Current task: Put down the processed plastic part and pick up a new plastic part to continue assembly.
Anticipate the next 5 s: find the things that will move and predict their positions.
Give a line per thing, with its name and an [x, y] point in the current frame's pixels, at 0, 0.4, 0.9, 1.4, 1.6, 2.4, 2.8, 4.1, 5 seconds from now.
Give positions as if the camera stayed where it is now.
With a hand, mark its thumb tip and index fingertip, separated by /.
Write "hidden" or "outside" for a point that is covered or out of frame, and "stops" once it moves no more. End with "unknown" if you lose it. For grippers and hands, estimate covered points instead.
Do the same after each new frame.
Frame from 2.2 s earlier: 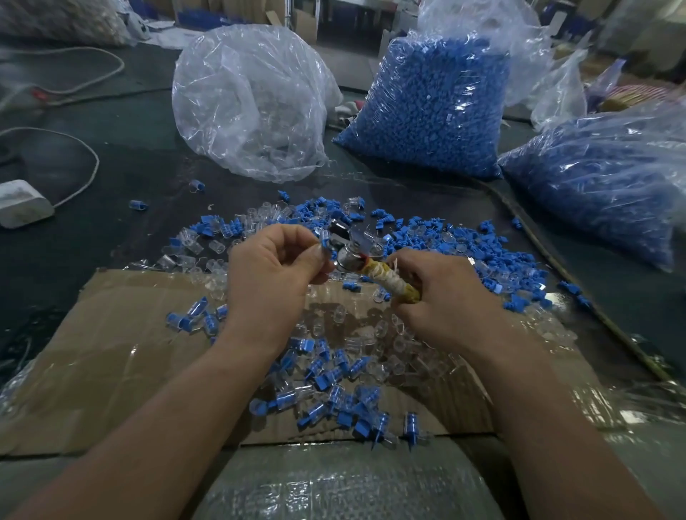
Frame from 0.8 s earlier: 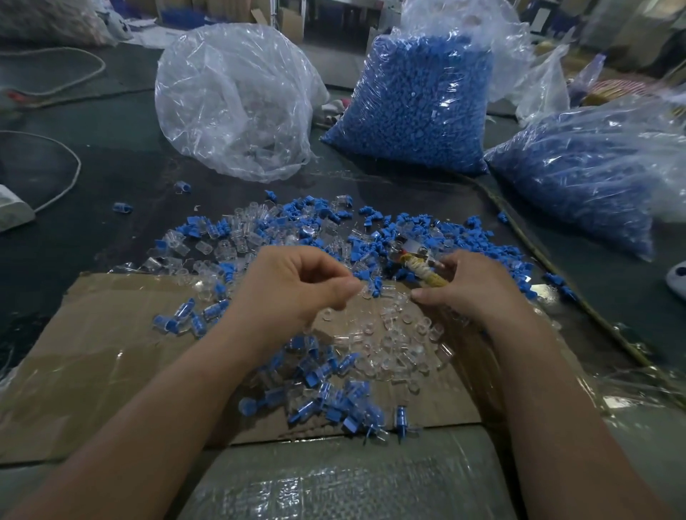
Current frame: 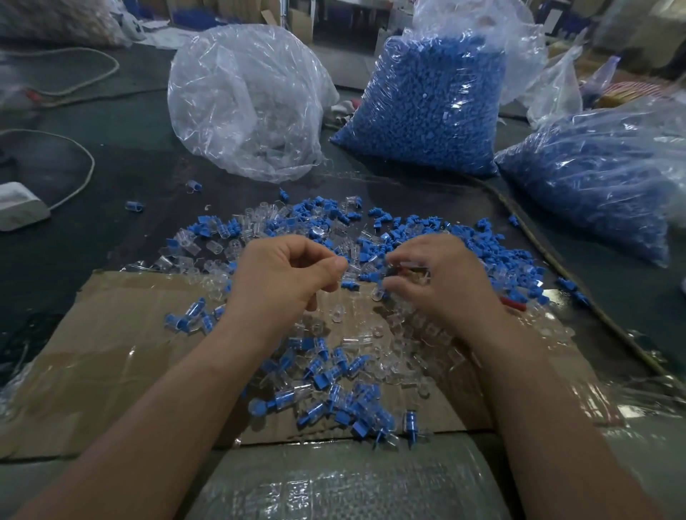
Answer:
small blue and clear plastic part: hidden [368, 289] [387, 257] [359, 266] [361, 268] [354, 266] [383, 249] [351, 271] [355, 276]
left hand: [344, 262]/[340, 268] [347, 261]/[342, 268] [347, 264]/[346, 267] [365, 283]/[360, 265] [353, 274]/[357, 266] [348, 269]/[351, 265] [339, 269]/[346, 255] [351, 280]/[352, 266] [354, 287]/[354, 278]
right hand: [375, 276]/[380, 248] [365, 285]/[355, 268] [384, 263]/[382, 246] [366, 281]/[358, 262] [368, 277]/[361, 261] [360, 272]/[349, 260] [381, 247]/[368, 237] [350, 287]/[340, 261] [352, 289]/[346, 250]

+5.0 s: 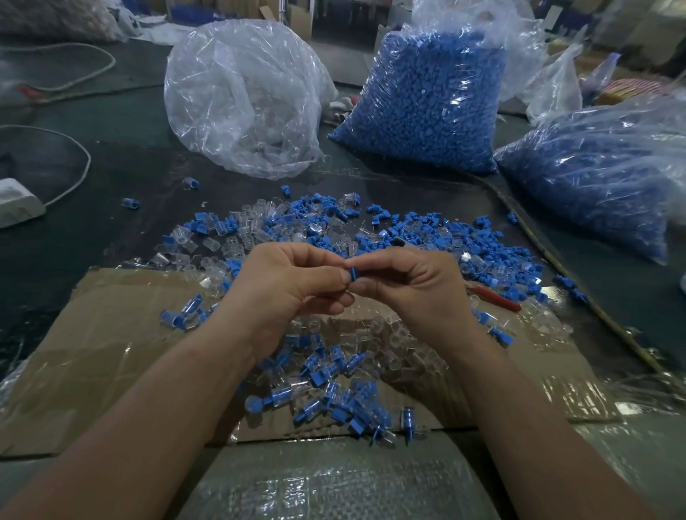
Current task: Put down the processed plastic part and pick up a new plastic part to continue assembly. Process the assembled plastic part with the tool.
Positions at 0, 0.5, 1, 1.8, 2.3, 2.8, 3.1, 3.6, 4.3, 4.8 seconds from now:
pliers with red and yellow-wrapped handles: [485, 294] [485, 294] [485, 294] [485, 294] [430, 285] [437, 237] [388, 260] [383, 266] [377, 269] [425, 263]
small blue and clear plastic part: [352, 273] [353, 272] [349, 276] [343, 272] [345, 273] [335, 254] [324, 240] [326, 239] [324, 236] [382, 349]
left hand: [350, 284]/[350, 275] [338, 284]/[354, 280] [346, 291]/[347, 282] [344, 280]/[338, 274] [344, 278]/[342, 275] [331, 263]/[331, 258] [322, 248]/[322, 243] [322, 247]/[323, 242] [323, 244]/[325, 242] [385, 338]/[388, 340]
right hand: [349, 287]/[342, 248] [352, 281]/[348, 247] [346, 288]/[342, 255] [419, 258]/[434, 233] [414, 309]/[429, 287] [440, 260]/[438, 252] [397, 283]/[385, 255] [385, 288]/[378, 253] [386, 292]/[384, 279] [400, 282]/[430, 272]

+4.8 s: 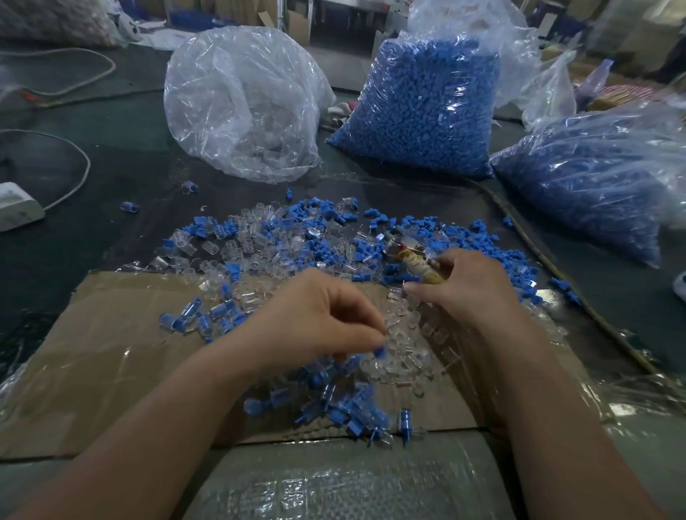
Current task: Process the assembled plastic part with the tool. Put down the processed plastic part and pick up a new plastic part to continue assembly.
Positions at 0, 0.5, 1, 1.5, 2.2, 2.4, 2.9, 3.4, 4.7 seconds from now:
pliers with red and yellow-wrapped handles: [421, 266] [423, 275] [420, 285] [476, 292] stops
small blue and clear plastic part: [379, 351] [399, 399] stops
small blue and clear plastic part: hidden hidden hidden [354, 285] [354, 282] [349, 279] [343, 277] [354, 264] [343, 260]
left hand: [383, 340]/[385, 342] [365, 287]/[361, 297] [326, 250]/[327, 261] [325, 246]/[326, 259] [327, 253]/[330, 258] [342, 270]/[352, 259] [342, 289]/[334, 270] [339, 273]/[344, 262] [334, 264]/[331, 258]
right hand: [398, 285]/[428, 275] [401, 292]/[436, 271] [406, 258]/[424, 241] [338, 286]/[329, 277] [352, 282]/[347, 282] [346, 287]/[345, 277] [343, 290]/[342, 278] [360, 271]/[353, 252] [354, 256]/[353, 250]

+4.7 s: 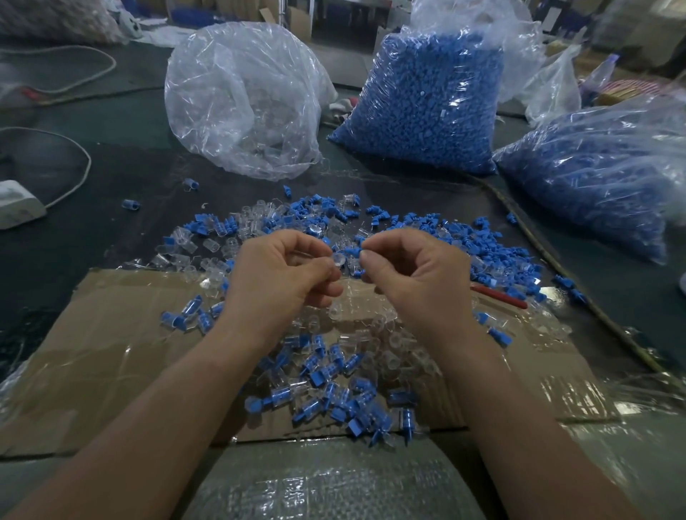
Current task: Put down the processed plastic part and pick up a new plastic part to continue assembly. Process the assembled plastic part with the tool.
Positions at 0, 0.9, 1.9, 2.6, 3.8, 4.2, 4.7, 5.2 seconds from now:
pliers with red and yellow-wrapped handles: [488, 293] [488, 293] [488, 293] [488, 293] [425, 284] [421, 273] [399, 256] [383, 267]
small blue and clear plastic part: [345, 257] [346, 262] [348, 271] [348, 278] [342, 272] [343, 268] [325, 240] [326, 238]
left hand: [336, 262]/[333, 255] [341, 268]/[344, 261] [350, 278]/[345, 275] [346, 284]/[344, 283] [339, 272]/[337, 270] [341, 267]/[338, 268] [324, 248]/[324, 244] [324, 245]/[325, 241]
right hand: [355, 253]/[355, 248] [339, 272]/[337, 233] [344, 282]/[342, 249] [342, 287]/[339, 256] [418, 312]/[435, 266] [425, 291]/[435, 244] [412, 278]/[395, 240] [391, 290]/[375, 252]

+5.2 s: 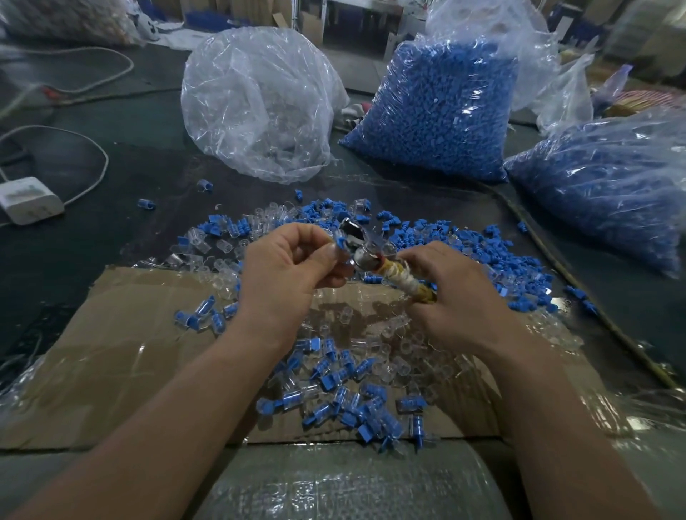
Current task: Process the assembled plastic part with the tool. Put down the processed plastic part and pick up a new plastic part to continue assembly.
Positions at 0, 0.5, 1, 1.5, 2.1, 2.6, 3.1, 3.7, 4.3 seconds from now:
pliers with red and yellow-wrapped handles: [397, 273] [391, 276] [433, 247] [438, 277] [434, 281] [506, 308] stops
small blue and clear plastic part: [340, 242] [335, 243] [358, 265] hidden hidden hidden hidden hidden hidden
small blue and clear plastic part: hidden hidden hidden hidden hidden hidden [370, 280] [373, 255] [359, 254]
left hand: [337, 250]/[339, 246] [334, 248]/[336, 247] [359, 270]/[354, 265] [405, 329]/[403, 336] [346, 252]/[347, 264] [346, 252]/[347, 264] [348, 254]/[348, 265] [347, 258]/[350, 259] [359, 272]/[359, 251]
right hand: [401, 296]/[386, 258] [399, 296]/[385, 277] [422, 275]/[435, 254] [420, 295]/[453, 273] [422, 278]/[446, 263] [368, 274]/[357, 244] [372, 274]/[368, 273] [374, 250]/[372, 254] [358, 255]/[356, 251]

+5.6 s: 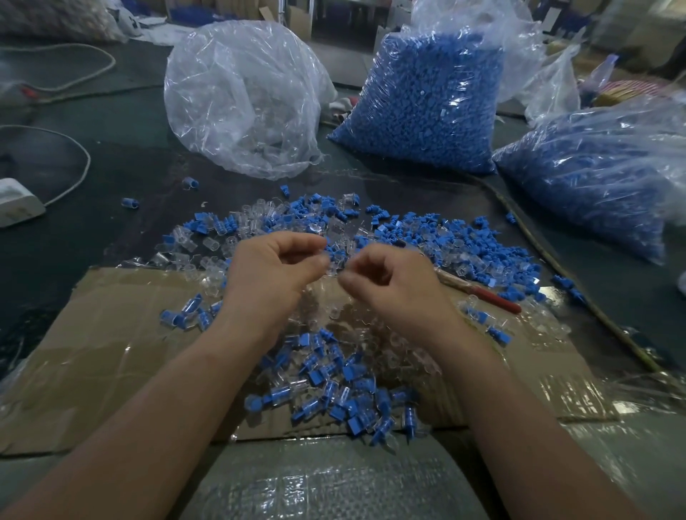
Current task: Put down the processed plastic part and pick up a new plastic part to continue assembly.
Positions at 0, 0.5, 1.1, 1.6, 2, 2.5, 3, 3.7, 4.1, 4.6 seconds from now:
small blue and clear plastic part: [326, 255] [320, 244] [353, 256] [356, 258] [352, 264] [354, 265] [356, 266] [347, 268] [349, 269] [350, 274]
left hand: [332, 259]/[332, 238] [325, 250]/[326, 234] [341, 267]/[338, 244] [350, 274]/[354, 255] [346, 270]/[352, 253] [349, 277]/[363, 263] [358, 278]/[358, 264] [344, 277]/[341, 269] [348, 284]/[348, 276] [347, 285]/[344, 276]
right hand: [332, 274]/[341, 279] [311, 330]/[318, 327] [360, 259]/[359, 258] [357, 256]/[352, 247] [348, 274]/[353, 255] [355, 274]/[346, 252] [356, 279]/[351, 257] [343, 286]/[338, 257] [347, 278]/[347, 238] [348, 281]/[348, 241]

